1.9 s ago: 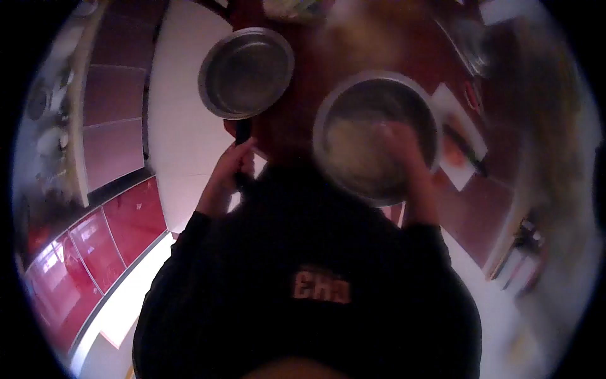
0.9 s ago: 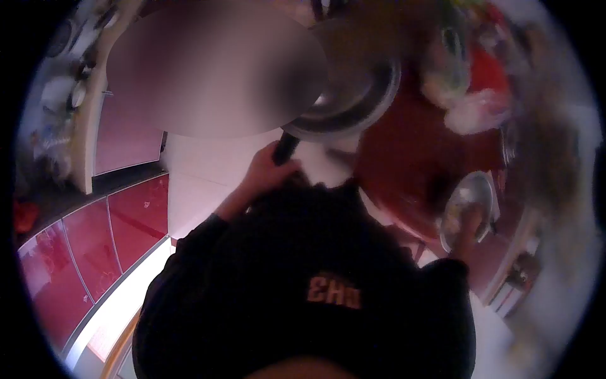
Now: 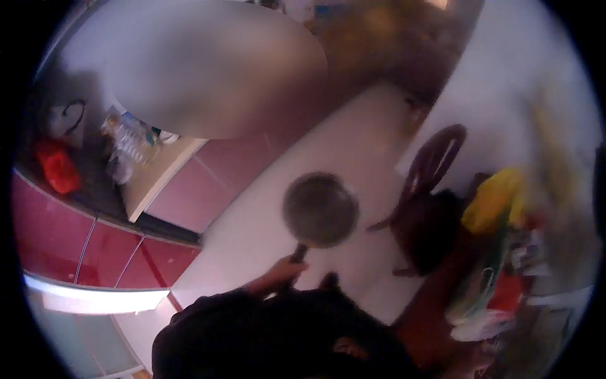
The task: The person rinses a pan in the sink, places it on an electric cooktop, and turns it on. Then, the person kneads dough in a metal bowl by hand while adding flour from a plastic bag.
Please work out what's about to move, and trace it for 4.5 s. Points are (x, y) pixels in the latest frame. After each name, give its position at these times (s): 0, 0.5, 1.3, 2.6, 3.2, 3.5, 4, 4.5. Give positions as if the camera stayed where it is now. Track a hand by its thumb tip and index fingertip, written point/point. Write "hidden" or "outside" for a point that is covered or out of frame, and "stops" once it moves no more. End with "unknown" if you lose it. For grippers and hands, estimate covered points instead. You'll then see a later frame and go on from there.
steel saucepan with black handle: (320, 210) (324, 120) (370, 32) (409, 12) outside outside (385, 2) (409, 12)
left hand: (306, 266)/(303, 269) (316, 163)/(310, 171) (365, 46)/(362, 49) (409, 19)/(406, 19) (381, 3)/(380, 4) (366, 6)/(367, 6) (390, 8)/(389, 9) (414, 17)/(412, 18)
right hand: (476, 287)/(471, 284) (462, 140)/(458, 142) (434, 47)/(431, 46) (438, 23)/(436, 22) (429, 18)/(428, 17) (417, 10)/(415, 9) (408, 13)/(406, 15) (407, 15)/(406, 18)

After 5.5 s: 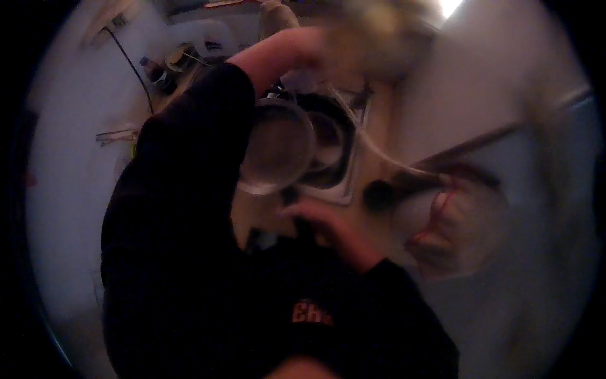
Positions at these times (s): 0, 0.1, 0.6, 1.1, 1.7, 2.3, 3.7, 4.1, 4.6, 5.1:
steel saucepan with black handle: (275, 147) (275, 146) (270, 146) (272, 145) (269, 141) (270, 140) (285, 146) (287, 147) (283, 147) (282, 145)
left hand: (320, 65)/(328, 66) (319, 64)/(327, 66) (323, 87)/(332, 88) (274, 89)/(284, 87) (272, 92)/(281, 89) (275, 94)/(281, 90) (279, 92)/(284, 84) (279, 90)/(284, 86) (272, 92)/(278, 90) (276, 94)/(280, 88)
right hand: (285, 213)/(279, 209) (285, 213)/(278, 208) (285, 212)/(280, 203) (285, 211)/(283, 206) (289, 209)/(284, 206) (288, 208)/(285, 206) (306, 214)/(300, 213) stops

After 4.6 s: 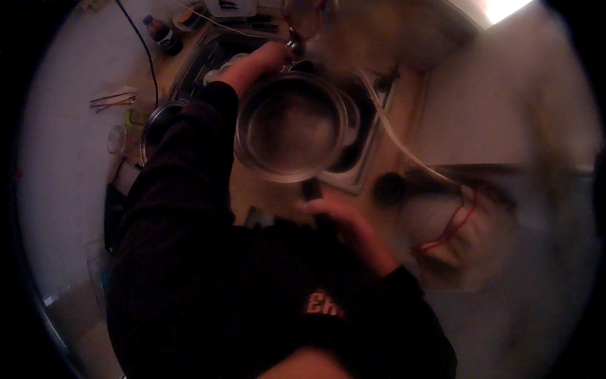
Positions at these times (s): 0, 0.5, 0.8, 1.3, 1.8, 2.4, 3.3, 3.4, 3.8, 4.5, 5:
steel saucepan with black handle: (292, 129) (291, 126) (293, 127) (299, 125) (307, 143) (172, 209) (113, 272) (112, 270) (111, 262) stops
sink faucet: (308, 46) (307, 45) (311, 46) hidden hidden hidden hidden hidden (126, 258) (126, 258) hidden
left hand: (284, 62)/(291, 60) (289, 65)/(294, 59) (293, 63)/(299, 53) (362, 87)/(361, 82) (379, 60)/(388, 47) (277, 344)/(266, 330) (164, 313)/(162, 308) (161, 311)/(160, 305) (155, 300)/(154, 295) (148, 302)/(148, 297) (182, 286)/(173, 277)
right hand: (308, 207)/(301, 206) (307, 205)/(301, 202) (306, 206)/(299, 204) (316, 206)/(305, 193) (327, 225)/(316, 217) (230, 290)/(225, 269) (165, 298)/(166, 293) (168, 299)/(168, 292) (176, 285)/(174, 277) (172, 289)/(168, 279) (173, 288)/(167, 280)

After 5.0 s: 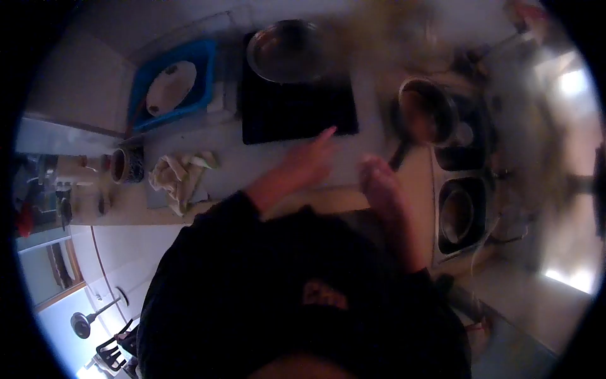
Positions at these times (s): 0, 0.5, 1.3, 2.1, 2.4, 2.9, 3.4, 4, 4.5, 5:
white and green dishcloth: (179, 177) (179, 177) (179, 177) (179, 177) (179, 177) (180, 182) (237, 132) (273, 120) (276, 120) (266, 113)
left hand: (328, 167)/(332, 152) (334, 162)/(339, 145) (276, 167)/(270, 154) (281, 193)/(274, 195) (264, 187)/(260, 186) (192, 178)/(185, 175) (228, 130)/(223, 120) (279, 119)/(264, 96) (276, 115)/(268, 97) (265, 105)/(256, 92)
right hand: (376, 174)/(368, 160) (386, 181)/(377, 164) (360, 171)/(349, 156) (352, 156)/(347, 153) (349, 158)/(345, 153) (357, 158)/(354, 155) (363, 158)/(362, 155) (373, 161)/(371, 157) stops

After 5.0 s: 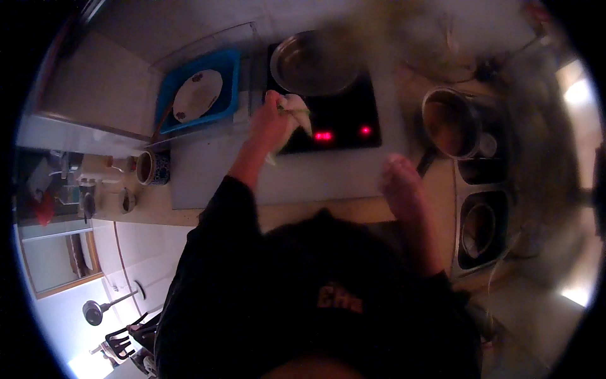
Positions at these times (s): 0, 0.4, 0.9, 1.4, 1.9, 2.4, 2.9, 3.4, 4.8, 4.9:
white and green dishcloth: (290, 118) (250, 154) (220, 172) stops
left hand: (288, 110)/(279, 98) (238, 152)/(232, 133) (215, 172)/(208, 160) (295, 187)/(294, 178) (316, 188)/(318, 175) (331, 189)/(336, 167) (356, 162)/(365, 133) (335, 89)/(335, 83) (297, 98)/(298, 101) (307, 116)/(306, 112)
right hand: (396, 167)/(393, 162) (395, 168)/(391, 162) (386, 167)/(384, 161) (391, 172)/(388, 168) (406, 176)/(403, 170) (406, 174)/(403, 168) (416, 177)/(413, 169) (421, 166)/(418, 161) (425, 157)/(421, 153) (423, 157)/(420, 156)

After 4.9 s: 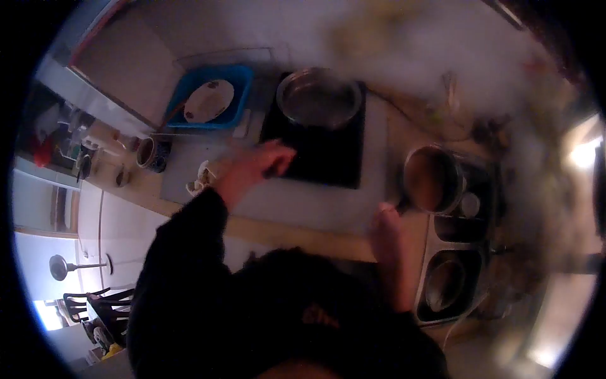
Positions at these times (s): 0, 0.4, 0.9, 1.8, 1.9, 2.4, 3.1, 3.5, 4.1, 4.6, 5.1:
steel saucepan with black handle: (319, 99) (271, 113) (133, 184) (84, 241) (79, 247) (70, 271) (67, 296) (72, 316) (80, 335) stops
left hand: (293, 153)/(294, 148) (230, 205)/(240, 186) (133, 261)/(134, 239) (91, 268)/(94, 264) (85, 268)/(89, 265) (75, 280)/(77, 278) (69, 290)/(70, 291) (72, 306)/(74, 307) (76, 321)/(79, 325) stops
right hand: (385, 211)/(383, 209) (352, 198)/(349, 196) (155, 189)/(155, 187) (78, 213)/(78, 212) (73, 217)/(73, 217) (64, 238)/(64, 238) (56, 251)/(57, 253) (59, 277)/(60, 278) (66, 308)/(67, 309) (72, 321)/(72, 322) (77, 331)/(78, 333)

